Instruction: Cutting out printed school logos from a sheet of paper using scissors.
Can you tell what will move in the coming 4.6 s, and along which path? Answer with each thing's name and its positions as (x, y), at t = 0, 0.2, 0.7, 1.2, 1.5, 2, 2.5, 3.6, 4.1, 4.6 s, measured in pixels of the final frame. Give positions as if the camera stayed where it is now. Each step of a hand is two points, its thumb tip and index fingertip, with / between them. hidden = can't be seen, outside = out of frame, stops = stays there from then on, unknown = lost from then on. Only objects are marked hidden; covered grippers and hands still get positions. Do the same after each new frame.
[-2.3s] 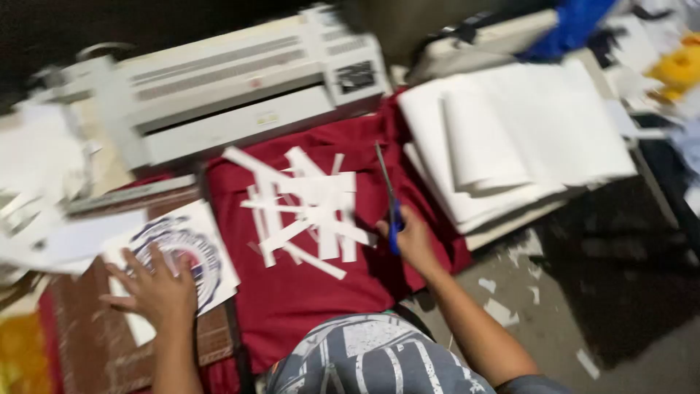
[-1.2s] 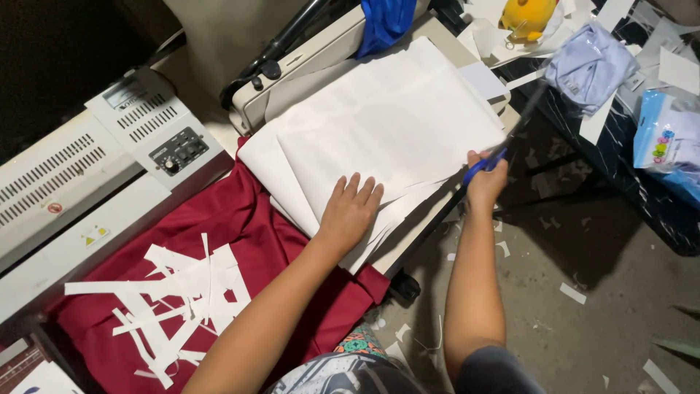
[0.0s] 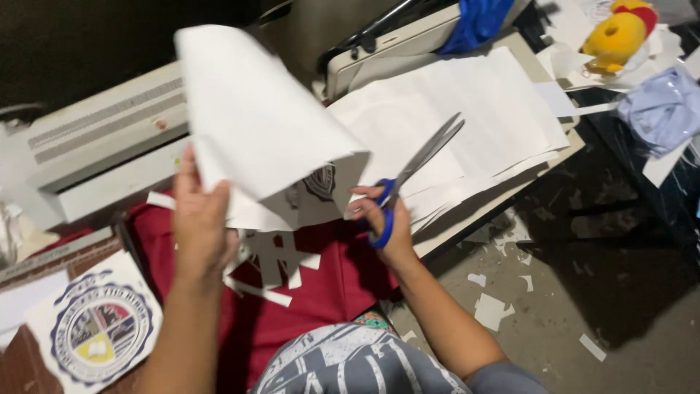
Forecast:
blue-handled scissors: (396, 186) (430, 169) (429, 138) (396, 164) (399, 163) (594, 119) hidden (356, 206) (307, 308) (258, 334)
long paper strip of printed logos: (312, 148) (285, 158) (300, 182) (290, 180) (294, 179) (344, 165) (331, 184) (335, 166) (329, 174) (310, 189)
left hand: (228, 184)/(193, 143) (159, 218)/(128, 185) (244, 238)/(223, 214) (386, 190)/(376, 150) (364, 181)/(373, 161) (157, 188)/(139, 169) (143, 284)/(133, 275) (205, 293)/(207, 282) (214, 296)/(225, 290) (185, 304)/(191, 294)
right hand: (366, 204)/(368, 197) (412, 182)/(418, 174) (421, 160)/(439, 152) (391, 186)/(410, 178) (390, 183)/(402, 176) (603, 102)/(600, 99) (573, 109)/(574, 92) (377, 209)/(374, 204) (310, 340)/(316, 322) (270, 341)/(260, 363)

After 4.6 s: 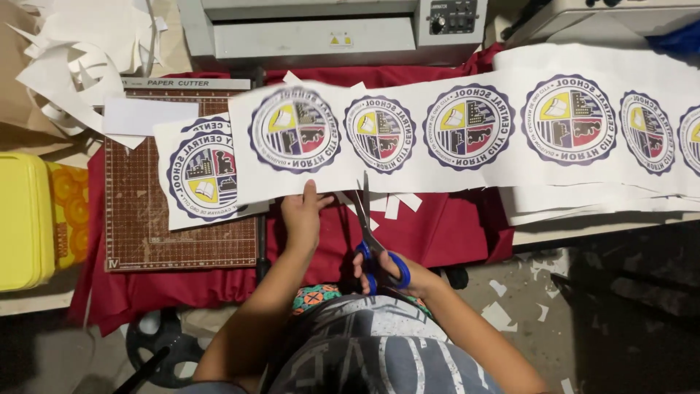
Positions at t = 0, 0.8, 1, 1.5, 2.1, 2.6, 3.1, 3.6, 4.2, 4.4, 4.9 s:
blue-handled scissors: (370, 241) (360, 239) (361, 234) (354, 223) (353, 215) (347, 203) (341, 182) (339, 177) (360, 165) (394, 156) (417, 137)
long paper strip of printed logos: (481, 131) (453, 148) (453, 148) (438, 157) (438, 165) (438, 172) (429, 178) (431, 177) (508, 180) stops
paper square with school logo: hidden hidden hidden hidden hidden hidden hidden (279, 167) (295, 159) (328, 146) (336, 168)
left hand: (311, 181)/(316, 175) (327, 190)/(331, 185) (329, 190)/(329, 184) (324, 201)/(327, 195) (328, 208)/(332, 204) (325, 211)/(332, 211) (323, 214)/(328, 209) (323, 213)/(324, 209) (318, 211)/(315, 194) (191, 186)/(245, 151) (306, 160)/(308, 151)
right hand: (385, 253)/(356, 265) (359, 247)/(357, 261) (364, 242)/(355, 251) (349, 230)/(353, 246) (345, 214)/(343, 228) (337, 202)/(338, 216) (336, 182)/(331, 197) (329, 179)/(330, 195) (346, 187)/(342, 180) (383, 179)/(380, 166) (398, 170)/(414, 166)

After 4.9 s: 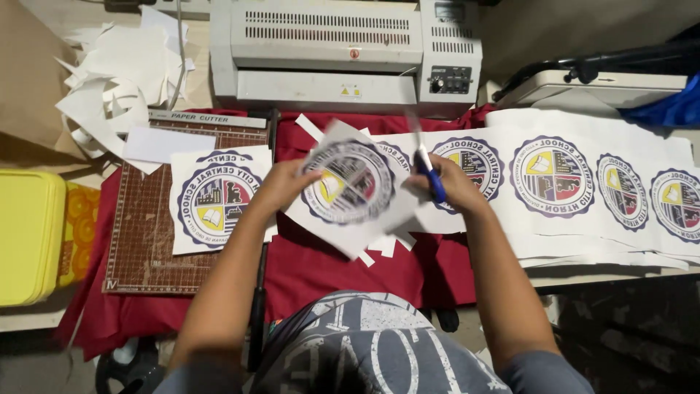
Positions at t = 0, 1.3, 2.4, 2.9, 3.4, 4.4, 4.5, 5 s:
blue-handled scissors: (424, 162) (380, 223) (389, 221) (392, 217) (390, 210) (433, 182) (428, 182) (378, 232)
paper square with school logo: (350, 186) (315, 127) (336, 159) (338, 175) (335, 186) (355, 187) (351, 190) (293, 123)
left hand: (323, 178)/(324, 171) (279, 153)/(286, 153) (296, 173)/(302, 177) (299, 183)/(307, 188) (298, 194)/(305, 197) (297, 197)/(309, 191) (314, 198)/(321, 196) (260, 149)/(263, 148)
right hand: (406, 190)/(420, 188) (376, 249)/(377, 251) (388, 236)/(376, 239) (392, 231)/(373, 232) (395, 219)/(371, 232) (406, 196)/(407, 181) (402, 198)/(402, 184) (386, 255)/(369, 251)

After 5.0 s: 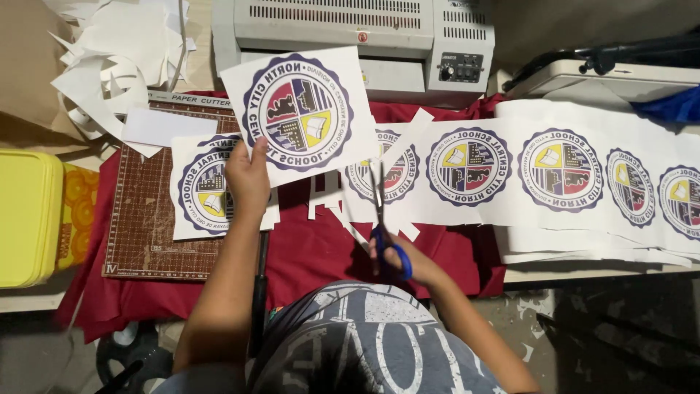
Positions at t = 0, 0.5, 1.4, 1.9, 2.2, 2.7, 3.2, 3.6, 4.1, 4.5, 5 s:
blue-handled scissors: (382, 227) (380, 215) (386, 210) (394, 210) (395, 213) (392, 186) (427, 171) (428, 171) (424, 169) (383, 222) (385, 214)
paper square with school logo: (297, 113) (313, 122) (331, 144) (339, 160) (343, 168) (315, 141) (374, 145) (367, 148) (348, 165) (311, 118) (324, 126)
left hand: (264, 139)/(266, 138) (275, 151)/(277, 161) (289, 162)/(294, 168) (297, 172)/(300, 182) (300, 180)/(297, 196) (297, 180)/(298, 171) (332, 258)/(373, 243) (370, 246)/(370, 203) (301, 173)/(306, 170) (274, 149)/(277, 156) (282, 155)/(284, 162)
right hand: (390, 251)/(372, 246) (385, 241)/(372, 243) (373, 228)/(377, 234) (378, 222)/(377, 224) (379, 218)/(373, 217) (383, 200)/(373, 206) (401, 178)/(405, 157) (400, 179)/(398, 159) (399, 191)/(399, 179) (392, 255)/(370, 236) (385, 237)/(377, 241)

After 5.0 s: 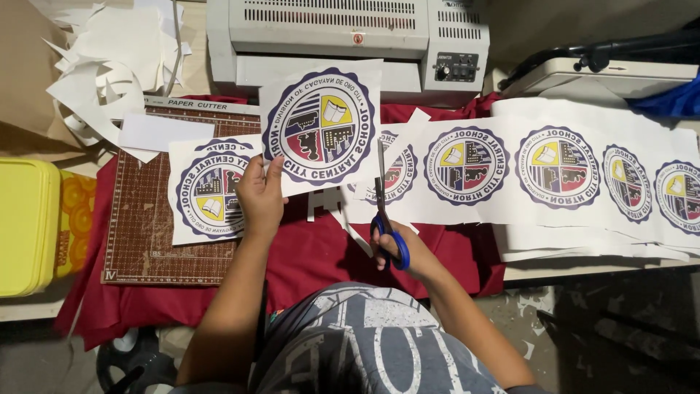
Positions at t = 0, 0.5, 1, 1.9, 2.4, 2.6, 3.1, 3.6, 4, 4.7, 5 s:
blue-handled scissors: (383, 216) (388, 208) (399, 203) (388, 194) (351, 170) (360, 164) (370, 170) (352, 188) (414, 205) (451, 211) (467, 207)
paper square with school logo: (322, 129) (332, 138) (343, 155) (318, 190) (304, 223) (304, 245) (329, 228) (231, 195) (228, 185) stops
wide white paper offcut: (401, 142) (401, 142) (401, 142) (401, 142) (401, 142) (401, 142) (401, 142) (401, 142) (401, 142) (401, 142) (341, 133)
left hand: (280, 159)/(282, 166) (290, 167)/(291, 171) (300, 177)/(302, 178) (275, 201)/(282, 199) (274, 196)/(278, 195) (280, 208)/(282, 210) (294, 231)/(295, 227) (231, 139)/(257, 135) (318, 146)/(317, 152) (406, 216)/(409, 190) (359, 177)/(344, 155)
right hand: (384, 239)/(375, 243) (387, 227)/(378, 231) (382, 218)/(380, 225) (375, 205)/(367, 218) (343, 200)/(347, 189) (346, 181)/(345, 181) (353, 198)/(359, 187) (334, 215)/(340, 207) (398, 216)/(405, 212) (430, 221)/(439, 220) (443, 214)/(449, 215)

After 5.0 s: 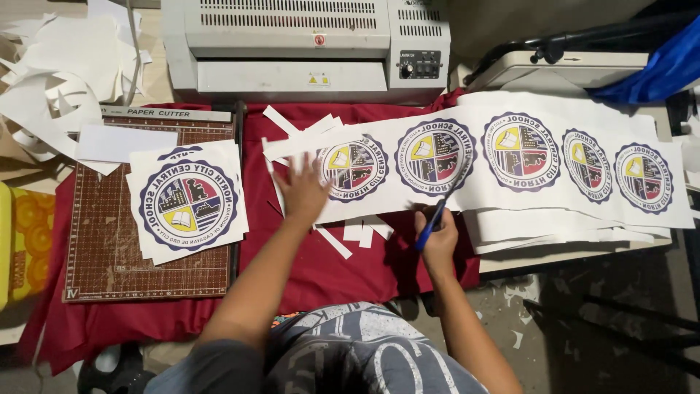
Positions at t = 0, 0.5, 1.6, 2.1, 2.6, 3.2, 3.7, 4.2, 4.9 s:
blue-handled scissors: (441, 205) (472, 208) (391, 230) (386, 178) (389, 156) (369, 135) (365, 222) (394, 279) (385, 257)
long paper strip of printed logos: (503, 153) (499, 152) (492, 160) (490, 159) (487, 157) (488, 158) (486, 156) (490, 151) (485, 148)
wide white paper offcut: (303, 140) (284, 127) stops
thin white paper sliver: hidden hidden (365, 117) (389, 117) (389, 111) (353, 93) (323, 78) stops
left hand: (333, 180)/(317, 157) (285, 161)/(319, 160) (300, 188)/(307, 179) (313, 204)/(319, 189) (309, 204)/(315, 194) (321, 213)/(327, 202) (309, 202)/(314, 197) (295, 193)/(303, 188) (295, 191)/(304, 192)
right hand: (417, 213)/(424, 214) (444, 210)/(448, 206) (398, 231)/(385, 250) (396, 163)/(381, 190) (422, 148)/(382, 173) (394, 123)/(366, 142) (371, 243)/(359, 247) (406, 290)/(391, 301) (393, 262)/(381, 285)

